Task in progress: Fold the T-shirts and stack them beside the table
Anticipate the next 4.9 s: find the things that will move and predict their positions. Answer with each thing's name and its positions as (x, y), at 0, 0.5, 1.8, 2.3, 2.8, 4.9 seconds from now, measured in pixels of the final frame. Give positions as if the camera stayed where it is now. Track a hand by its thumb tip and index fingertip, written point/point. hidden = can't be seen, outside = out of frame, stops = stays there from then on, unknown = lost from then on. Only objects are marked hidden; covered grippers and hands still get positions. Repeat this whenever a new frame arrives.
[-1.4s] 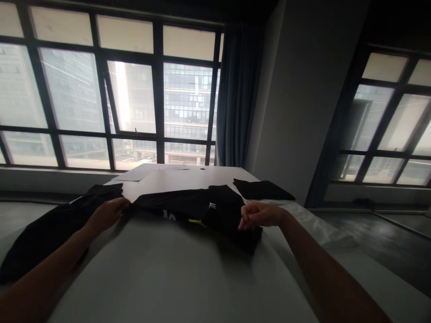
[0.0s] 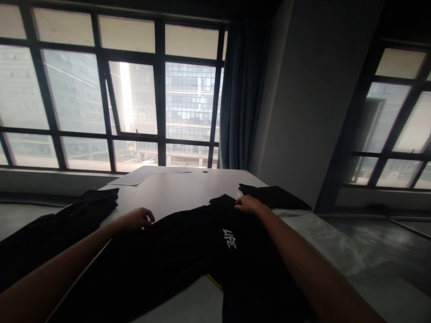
black T-shirt with white and yellow print: (190, 249) (192, 251) (208, 252) (203, 247) (191, 225) (186, 237)
left hand: (150, 224)/(153, 224) (167, 237)/(166, 232) (209, 235)/(207, 229) (184, 240)/(181, 235) (141, 186)/(141, 183) (74, 268)/(102, 252)
right hand: (235, 208)/(235, 206) (233, 210)/(227, 202) (253, 190)/(257, 194) (262, 190)/(266, 196) (242, 182)/(244, 178) (290, 273)/(272, 256)

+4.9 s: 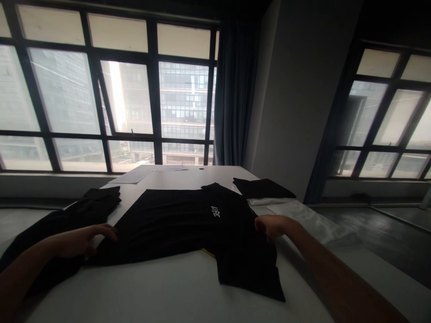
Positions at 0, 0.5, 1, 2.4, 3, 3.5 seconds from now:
left hand: (92, 250)/(114, 238) (110, 242)/(113, 240) (124, 219)/(122, 217) unknown
right hand: (273, 246)/(260, 234) (260, 252)/(253, 246) (252, 219)/(246, 216) (250, 210)/(251, 212) (257, 224)/(255, 220) (260, 228)/(262, 220)

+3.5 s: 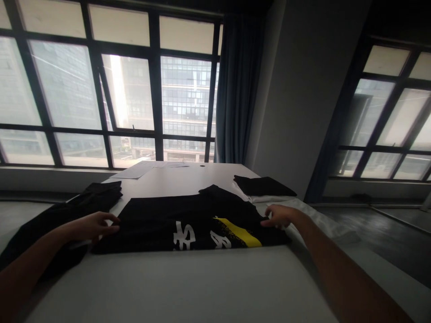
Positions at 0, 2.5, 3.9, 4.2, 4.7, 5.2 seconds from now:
left hand: (119, 226)/(119, 223) (131, 217)/(130, 210) (140, 195)/(142, 197) (131, 198)/(134, 199) (122, 211)/(126, 211) (121, 225)/(113, 221)
right hand: (260, 224)/(263, 216) (254, 213)/(252, 210) (218, 187)/(214, 185) (238, 200)/(232, 195) (244, 208)/(239, 208) (261, 228)/(262, 222)

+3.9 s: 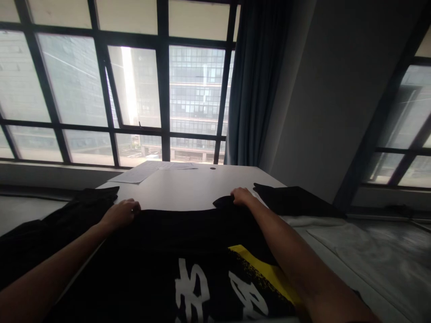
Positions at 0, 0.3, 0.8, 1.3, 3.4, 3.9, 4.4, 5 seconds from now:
black T-shirt with white and yellow print: (191, 260) (196, 265) (199, 278) (200, 274) (200, 286) (201, 282) stops
left hand: (135, 211)/(139, 212) (120, 220)/(124, 219) (103, 244)/(111, 241) (101, 265)/(93, 253) (59, 307)/(80, 277) (119, 284)/(130, 260) (119, 285)/(130, 261) (121, 275)/(131, 249)
right hand: (236, 201)/(230, 197) (273, 229)/(261, 220) (291, 252)/(280, 248) (322, 290)/(316, 272) (344, 303)/(336, 282) (327, 302)/(302, 260) (324, 304)/(299, 260) (317, 294)/(297, 258)

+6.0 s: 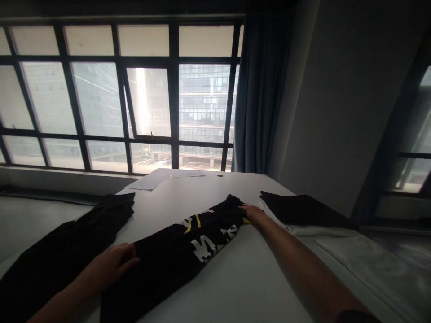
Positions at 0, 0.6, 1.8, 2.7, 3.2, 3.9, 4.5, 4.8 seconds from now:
black T-shirt with white and yellow print: (185, 249) (188, 242) (231, 259) (228, 263) (228, 262) (225, 259) (226, 260) (226, 252)
right hand: (243, 211)/(238, 208) (245, 210)/(240, 201) (249, 225)/(251, 216) (229, 203)/(237, 211) (235, 201)/(234, 199) (235, 207)/(232, 202) (233, 208)/(240, 205) (227, 209)/(234, 204)

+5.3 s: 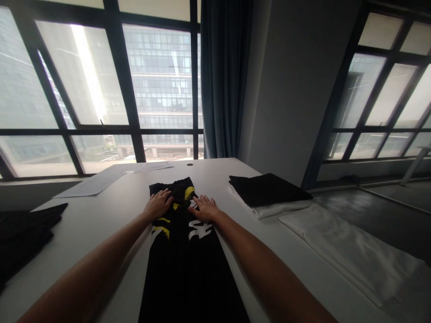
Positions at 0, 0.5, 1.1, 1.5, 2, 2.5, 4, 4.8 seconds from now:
black T-shirt with white and yellow print: (182, 242) (183, 265) (172, 288) (170, 300) outside (171, 311) (170, 285) (172, 273)
left hand: (173, 198)/(173, 192) (171, 303)/(176, 261) outside outside outside outside outside/(135, 297) (128, 321)/(142, 274)
right hand: (188, 208)/(194, 197) (196, 258)/(198, 234) (185, 316)/(193, 280) outside outside outside/(191, 322) (213, 283)/(203, 273) (220, 285)/(203, 262)

